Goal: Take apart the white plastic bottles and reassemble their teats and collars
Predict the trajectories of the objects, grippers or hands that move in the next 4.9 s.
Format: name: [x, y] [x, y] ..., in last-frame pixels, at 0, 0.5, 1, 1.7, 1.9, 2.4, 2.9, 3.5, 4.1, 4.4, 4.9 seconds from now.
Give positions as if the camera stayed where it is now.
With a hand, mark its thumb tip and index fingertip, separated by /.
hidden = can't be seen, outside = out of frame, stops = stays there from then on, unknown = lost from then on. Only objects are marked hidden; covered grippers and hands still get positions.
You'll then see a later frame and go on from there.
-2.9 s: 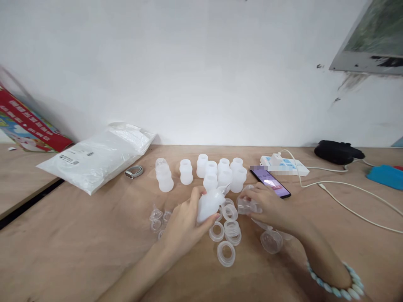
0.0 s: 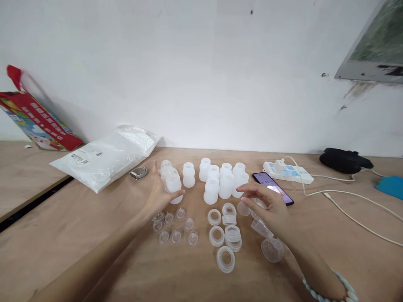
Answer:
white plastic bottle: [174, 188] [175, 182] [176, 177] stops
clear bottle cap: [172, 174] [174, 169] [176, 164] stops
white plastic bottle: [189, 174] [189, 174] [189, 174] [194, 169] [193, 180] [183, 194] [184, 189] stops
clear silicone teat: [181, 214] [181, 214] [181, 214] [181, 214] [181, 214] [181, 214] [181, 213] [208, 204] [207, 199] [206, 198] [204, 199]
translucent screw collar: [232, 232] [232, 232] [232, 232] [232, 232] [232, 232] [232, 232] [232, 232] [232, 232] [223, 216] [219, 209] [222, 210]
right hand: [241, 198]/[238, 192] [241, 197]/[238, 192] [242, 198]/[239, 192] [247, 194]/[243, 189] [244, 195]/[240, 193] [240, 199]/[236, 197] [239, 200]/[235, 198] [231, 210]/[227, 215] [218, 222]/[215, 223] [222, 217]/[218, 220] [221, 212]/[216, 203]

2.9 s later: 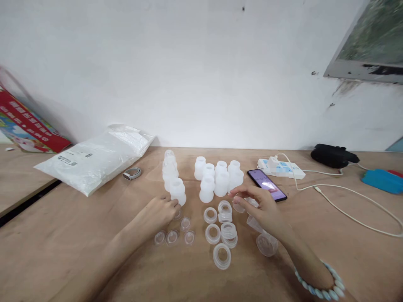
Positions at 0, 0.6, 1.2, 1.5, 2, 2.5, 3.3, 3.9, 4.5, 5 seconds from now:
clear silicone teat: [177, 213] [202, 202] [202, 197] [201, 197] [199, 198] [201, 199] [209, 214] [215, 230] hidden hidden
translucent screw collar: [229, 230] [229, 230] [219, 214] [214, 207] [218, 208] [217, 207] [209, 214] [214, 230] hidden hidden
left hand: [167, 209]/[173, 215] [201, 201]/[197, 207] [202, 202]/[205, 192] [202, 203]/[202, 195] [200, 205]/[201, 205] [203, 202]/[206, 204] [212, 222]/[213, 202] [215, 232]/[222, 213] [214, 232]/[221, 217] [220, 245]/[227, 228]
right hand: [235, 198]/[230, 196] [227, 207]/[223, 212] [214, 220]/[212, 221] [218, 215]/[214, 219] [217, 210]/[211, 201] [215, 216]/[219, 199] [217, 216]/[205, 208] [208, 229]/[215, 228] [216, 229]/[213, 232] [216, 236]/[219, 232]

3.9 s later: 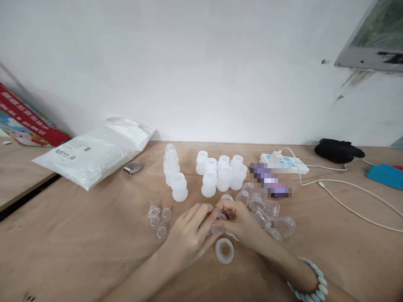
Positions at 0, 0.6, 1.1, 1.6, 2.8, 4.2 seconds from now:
white plastic bottle: [179, 187] [179, 187] [179, 187] [179, 187] [179, 185] [209, 234]
clear silicone teat: [218, 225] hidden hidden hidden [220, 204] [232, 195]
translucent screw collar: [218, 226] hidden hidden hidden [220, 206] [227, 203]
left hand: [219, 227]/[226, 208] [218, 227]/[225, 212] [223, 240]/[231, 223] [223, 234]/[226, 220] [180, 183]/[174, 168] [217, 238]/[226, 219]
right hand: [211, 224]/[218, 223] [219, 224]/[216, 227] [219, 231]/[222, 227] [222, 228]/[221, 225] [228, 201]/[215, 196] [233, 217]/[241, 188]

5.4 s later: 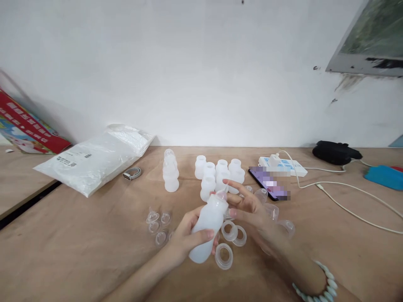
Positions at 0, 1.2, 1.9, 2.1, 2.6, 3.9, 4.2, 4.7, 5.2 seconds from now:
white plastic bottle: [206, 232] [206, 219] [213, 226] [215, 229] [213, 232] [184, 166] stops
clear silicone teat: [222, 194] [216, 195] [235, 206] [235, 216] [237, 220] hidden hidden hidden hidden
translucent screw collar: [218, 202] [214, 201] [228, 212] [230, 219] [228, 223] hidden hidden hidden hidden
clear bottle cap: hidden [242, 202] [248, 207] [246, 207] [236, 221] [184, 153] stops
clear silicone teat: [186, 223] [186, 223] [186, 223] [186, 223] [186, 223] [186, 223] [186, 223] [189, 220] [201, 217]
translucent screw collar: [230, 230] [230, 230] [230, 230] [230, 230] [230, 230] [230, 230] [230, 230] [230, 231] [222, 211]
left hand: [219, 231]/[219, 223] [215, 224]/[212, 206] [218, 236]/[216, 210] [217, 239]/[221, 219] [215, 243]/[216, 222] [140, 198]/[138, 185] [187, 203]/[188, 198] [184, 215]/[191, 221] [202, 208]/[201, 208]
right hand: [228, 211]/[224, 183] [234, 215]/[231, 205] [250, 209]/[248, 198] [248, 219]/[244, 196] [226, 236]/[225, 220] [183, 161]/[186, 148] [205, 149]/[201, 144] [241, 241]/[233, 237] [223, 226]/[232, 224]

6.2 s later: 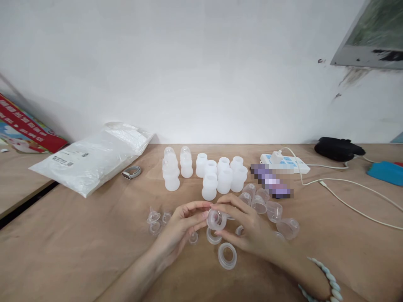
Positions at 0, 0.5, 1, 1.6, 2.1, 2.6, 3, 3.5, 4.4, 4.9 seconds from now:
clear silicone teat: [214, 218] [214, 219] [213, 218] [216, 210] [217, 211] [218, 218] [217, 215] stops
left hand: [212, 212]/[213, 206] [209, 204]/[216, 209] [217, 221]/[217, 206] [207, 206]/[211, 195] [217, 217]/[218, 207] [219, 222]/[221, 214] [217, 219]/[216, 216] [216, 215]/[213, 226] [210, 217]/[213, 220] [213, 220]/[214, 214]
right hand: [217, 229]/[209, 210] [218, 228]/[208, 211] [217, 226]/[206, 208] [218, 226]/[213, 202] [223, 208]/[219, 208] [217, 215]/[220, 220] [219, 213]/[212, 216] [220, 214]/[219, 218] [219, 216]/[218, 219] [219, 220]/[217, 219]

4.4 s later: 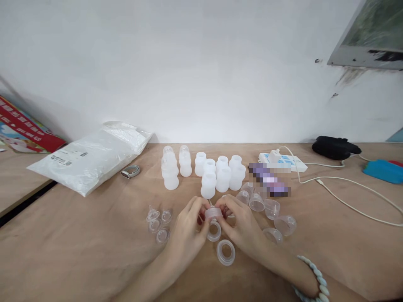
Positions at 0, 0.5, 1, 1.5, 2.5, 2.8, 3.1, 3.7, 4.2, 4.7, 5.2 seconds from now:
clear silicone teat: [212, 211] [214, 213] [219, 218] [221, 224] [219, 221] [218, 220] [220, 224] [227, 204] [237, 191] [246, 180] [239, 195]
translucent screw collar: [213, 214] [215, 216] [219, 219] [221, 225] [222, 228] [218, 220] [220, 224] [227, 206] [237, 193] [246, 182] [234, 199]
white plastic bottle: [200, 164] [200, 164] [200, 164] [200, 164] [200, 164] [200, 164] [200, 164] [200, 164] [202, 161] [218, 180] [212, 231]
left hand: [209, 214]/[211, 218] [212, 217]/[212, 212] [227, 234]/[231, 204] [225, 237]/[231, 208] [229, 242]/[232, 214] [223, 233]/[226, 206] [227, 238]/[231, 208] [219, 201]/[217, 181] [199, 155]/[201, 159] [212, 177]/[211, 163] [219, 197]/[233, 205]
right hand: [217, 214]/[216, 217] [218, 218]/[215, 216] [212, 219]/[216, 216] [210, 224]/[220, 221] [223, 227]/[225, 221] [217, 224]/[217, 219] [215, 216]/[223, 221] [229, 201]/[219, 200] [242, 187]/[232, 186] [249, 184]/[247, 175] [238, 210]/[257, 162]

